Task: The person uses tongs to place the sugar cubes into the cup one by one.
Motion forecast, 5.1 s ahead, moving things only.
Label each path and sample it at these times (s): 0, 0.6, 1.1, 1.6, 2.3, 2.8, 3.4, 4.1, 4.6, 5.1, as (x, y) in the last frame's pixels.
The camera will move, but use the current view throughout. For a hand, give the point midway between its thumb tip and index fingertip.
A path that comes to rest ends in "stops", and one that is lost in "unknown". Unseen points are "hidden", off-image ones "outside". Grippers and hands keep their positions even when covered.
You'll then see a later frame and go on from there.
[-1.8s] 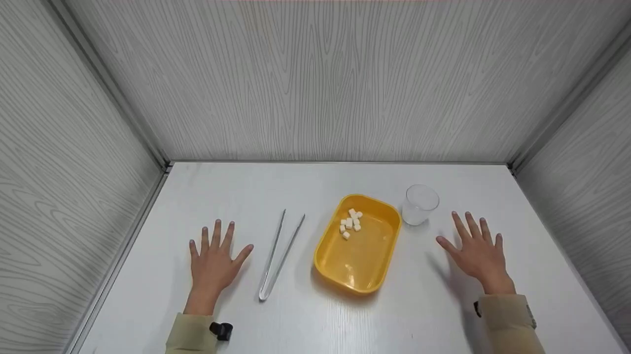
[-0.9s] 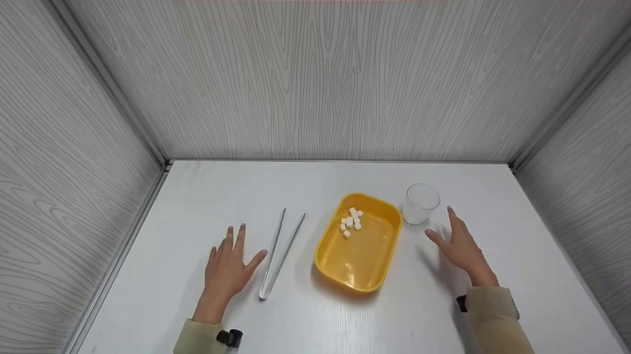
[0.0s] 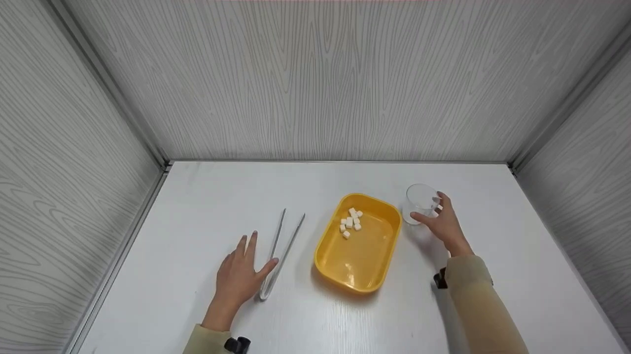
metal tongs: (280, 255) (280, 255) (280, 255) (278, 254) (269, 246) (266, 239) (285, 232) (312, 254) stops
clear glass cup: (420, 204) (419, 204) (420, 206) (420, 208) (421, 210) (423, 214) stops
left hand: (262, 241) (267, 246) (273, 266) (268, 262) (260, 253) (257, 246) (276, 238) (300, 261) (295, 258) (296, 258)

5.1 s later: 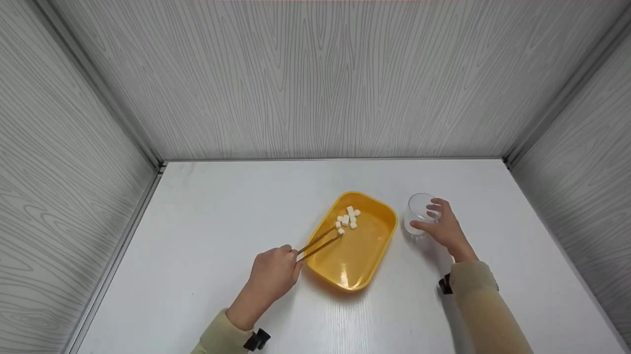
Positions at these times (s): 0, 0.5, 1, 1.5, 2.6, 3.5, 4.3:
metal tongs: (307, 251) (309, 250) (309, 249) (308, 250) (333, 234) (368, 225) (373, 226)
white sugar cube: (341, 231) (341, 231) (341, 231) (341, 229) (372, 207) (408, 203) hidden
left hand: (293, 257) (297, 254) (295, 255) (297, 252) (322, 239) (355, 229) (359, 232)

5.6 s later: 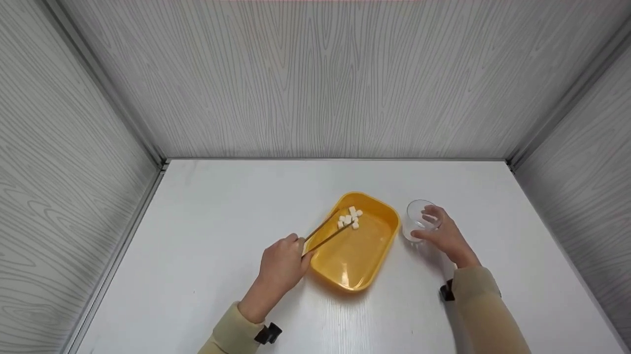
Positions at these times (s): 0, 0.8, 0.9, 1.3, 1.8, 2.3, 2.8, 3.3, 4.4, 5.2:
metal tongs: (314, 241) (314, 248) (315, 248) (316, 247) (316, 246) (315, 246) (316, 247) (316, 246) (332, 234) (366, 226)
white sugar cube: (340, 224) (340, 224) (340, 224) (340, 224) (340, 224) (342, 226) (343, 225) (347, 222) (369, 206) (406, 199)
left hand: (304, 246) (305, 254) (305, 254) (306, 253) (306, 253) (304, 252) (304, 252) (305, 252) (322, 238) (354, 231)

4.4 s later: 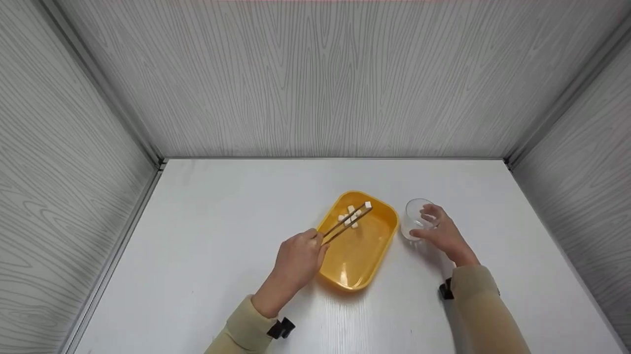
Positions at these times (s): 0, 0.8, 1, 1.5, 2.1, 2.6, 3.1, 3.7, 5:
metal tongs: (331, 233) (365, 225) (380, 228) (386, 231) (375, 228) (348, 233) (327, 237) (319, 245) (316, 246)
white sugar cube: (368, 205) (405, 198) (418, 202) (423, 208) hidden hidden hidden hidden hidden
left hand: (321, 237) (353, 230) (365, 233) (373, 235) (362, 234) (336, 236) (318, 243) (309, 250) (307, 252)

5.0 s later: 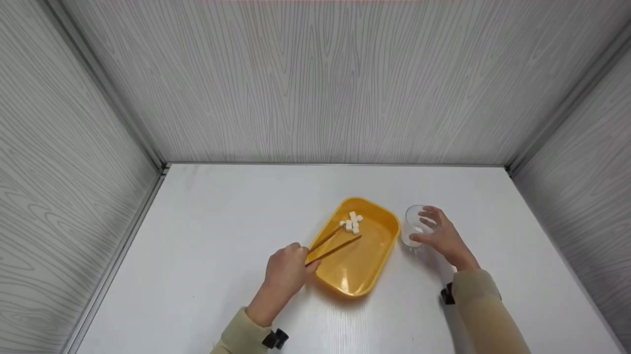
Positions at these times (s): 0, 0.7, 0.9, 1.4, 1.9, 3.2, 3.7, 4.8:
metal tongs: (317, 252) (316, 249) (317, 249) (317, 249) (318, 249) (319, 249) (326, 246) (354, 229)
white sugar cube: (349, 227) (349, 227) (349, 227) (349, 228) (349, 228) (353, 225) (361, 221) (393, 205)
left hand: (309, 258) (306, 252) (306, 253) (306, 253) (307, 253) (308, 256) (314, 251) (343, 234)

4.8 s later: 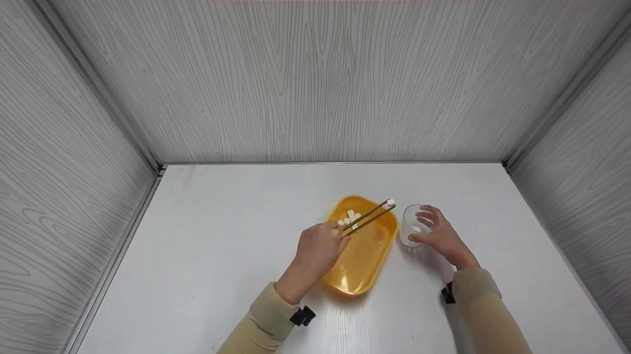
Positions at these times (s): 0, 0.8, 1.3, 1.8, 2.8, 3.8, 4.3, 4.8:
metal tongs: (352, 227) (376, 231) (363, 233) (335, 236) (313, 252) (314, 249) stops
white sugar cube: (390, 203) (414, 211) hidden hidden hidden hidden hidden hidden
left hand: (341, 233) (362, 237) (352, 235) (324, 241) (302, 258) (305, 254) stops

